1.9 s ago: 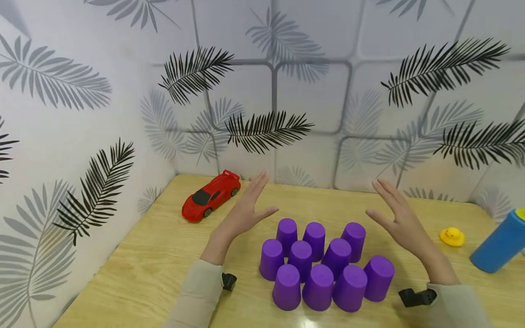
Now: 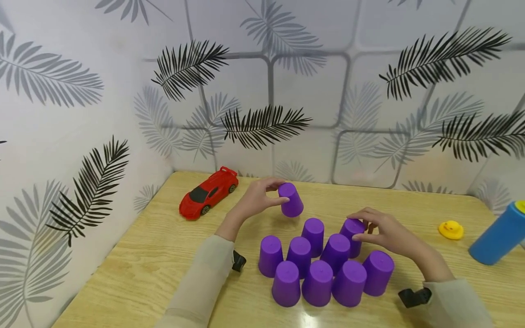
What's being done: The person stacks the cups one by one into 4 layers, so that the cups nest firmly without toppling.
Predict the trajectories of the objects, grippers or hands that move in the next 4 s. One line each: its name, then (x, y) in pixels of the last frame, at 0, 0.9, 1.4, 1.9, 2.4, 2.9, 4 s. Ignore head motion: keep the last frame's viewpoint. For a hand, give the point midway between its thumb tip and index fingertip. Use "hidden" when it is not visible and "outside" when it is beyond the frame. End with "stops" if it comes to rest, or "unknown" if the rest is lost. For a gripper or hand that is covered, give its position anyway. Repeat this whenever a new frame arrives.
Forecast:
purple plastic cup: (353, 237) (352, 237) (352, 236) (345, 212) (328, 203) (318, 202) (319, 205)
purple plastic cup: (271, 256) (271, 256) (271, 256) (271, 256) (270, 256) (270, 255) (266, 244)
left hand: (288, 190) (296, 190) (295, 188) (279, 200) (271, 237) (272, 242) (267, 231)
right hand: (344, 223) (345, 223) (346, 223) (347, 205) (331, 197) (316, 192) (334, 193)

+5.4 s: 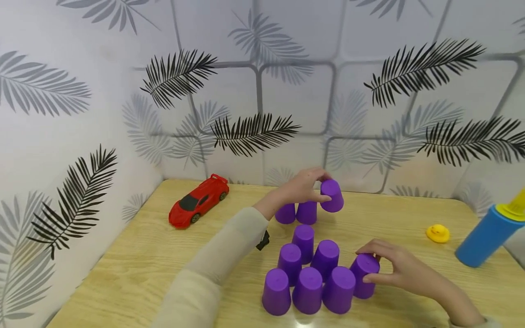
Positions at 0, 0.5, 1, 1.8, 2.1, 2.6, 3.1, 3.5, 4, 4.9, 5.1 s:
purple plastic cup: (331, 196) (332, 210) stops
purple plastic cup: (364, 275) (364, 275) (364, 275) (369, 265) (376, 239) (364, 218) (358, 212) (354, 211) stops
purple plastic cup: (276, 292) (276, 292) (276, 292) (276, 292) (276, 292) (276, 292) (276, 290) (275, 289) (275, 289) (254, 252) (254, 230)
left hand: (327, 189) (332, 201) (331, 200) (326, 186) (297, 189) (278, 245) (277, 272) (277, 272) (278, 272) (253, 237) (250, 217)
right hand: (353, 259) (355, 259) (354, 258) (363, 249) (373, 231) (362, 211) (354, 204) (348, 200) (344, 199) (364, 212) (360, 224)

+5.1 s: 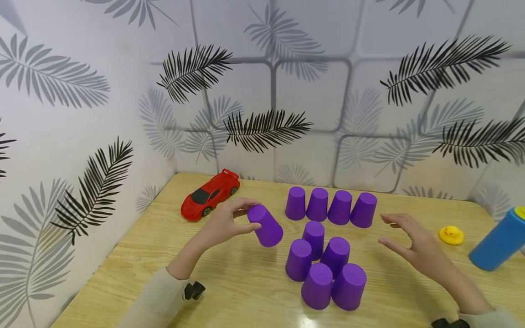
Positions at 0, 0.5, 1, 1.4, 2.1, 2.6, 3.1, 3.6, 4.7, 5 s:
purple plastic cup: (265, 225) (280, 185) (298, 178) (301, 178) (308, 179) stops
purple plastic cup: (349, 287) (349, 287) (349, 287) (349, 288) (350, 288) (350, 288) (350, 288) (377, 263) (375, 186) (372, 184)
left hand: (262, 212) (273, 177) (290, 170) (295, 169) (308, 167) (312, 167) (306, 166) (285, 181) (299, 243) (300, 244)
right hand: (372, 223) (356, 254) (347, 269) (347, 270) (347, 270) (347, 270) (348, 271) (376, 249) (379, 181) (376, 178)

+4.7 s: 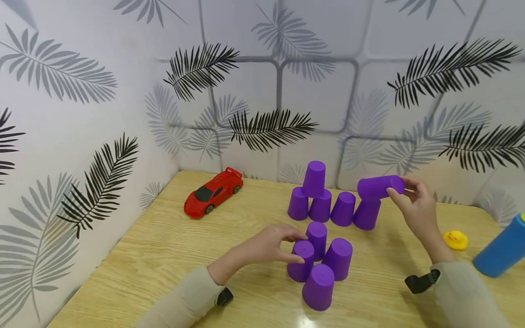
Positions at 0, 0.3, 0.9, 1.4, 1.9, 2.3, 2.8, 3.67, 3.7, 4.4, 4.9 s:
purple plastic cup: (380, 188) (376, 186) (367, 184) stops
purple plastic cup: (301, 261) (301, 261) (300, 261) (300, 261) (300, 261) (296, 260) (286, 222) (332, 150) (334, 150) (344, 172) (343, 180)
left hand: (302, 244) (303, 244) (302, 244) (302, 245) (302, 245) (299, 242) (278, 205) (323, 144) (325, 144) (345, 164) (345, 171)
right hand: (384, 183) (380, 180) (366, 173) (361, 172) (362, 172) (374, 180) (351, 227) (337, 242) stops

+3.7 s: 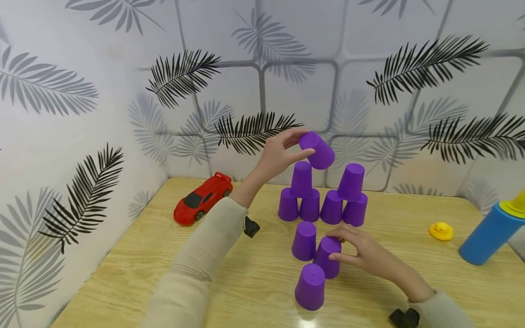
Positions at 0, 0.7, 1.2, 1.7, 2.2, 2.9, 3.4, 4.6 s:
purple plastic cup: (317, 150) (328, 171) (328, 179) stops
purple plastic cup: (327, 257) (329, 256) (329, 256) (328, 257) (329, 256) (343, 242) (367, 190) (351, 150)
left hand: (308, 144) (330, 163) (331, 170) (327, 170) (325, 166) (300, 180) (306, 220) (306, 227)
right hand: (324, 240) (325, 240) (326, 241) (326, 241) (326, 241) (341, 228) (375, 186) (352, 140)

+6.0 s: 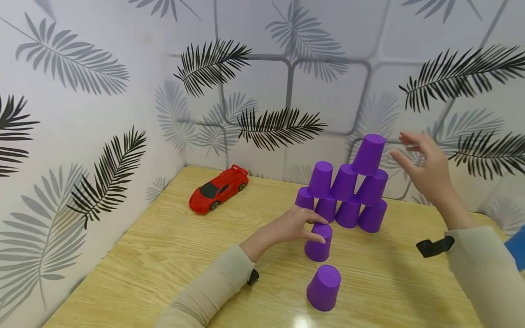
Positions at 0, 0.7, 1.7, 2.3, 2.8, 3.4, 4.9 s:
purple plastic cup: (318, 242) (305, 205) (332, 149) (338, 151) stops
purple plastic cup: (324, 288) (324, 288) (324, 288) (324, 288) (324, 288) (323, 287) (387, 170)
left hand: (322, 228) (296, 189) (324, 138) (338, 138) (342, 138) (332, 138) (306, 192)
right hand: (384, 146) (338, 250) (328, 268) unknown

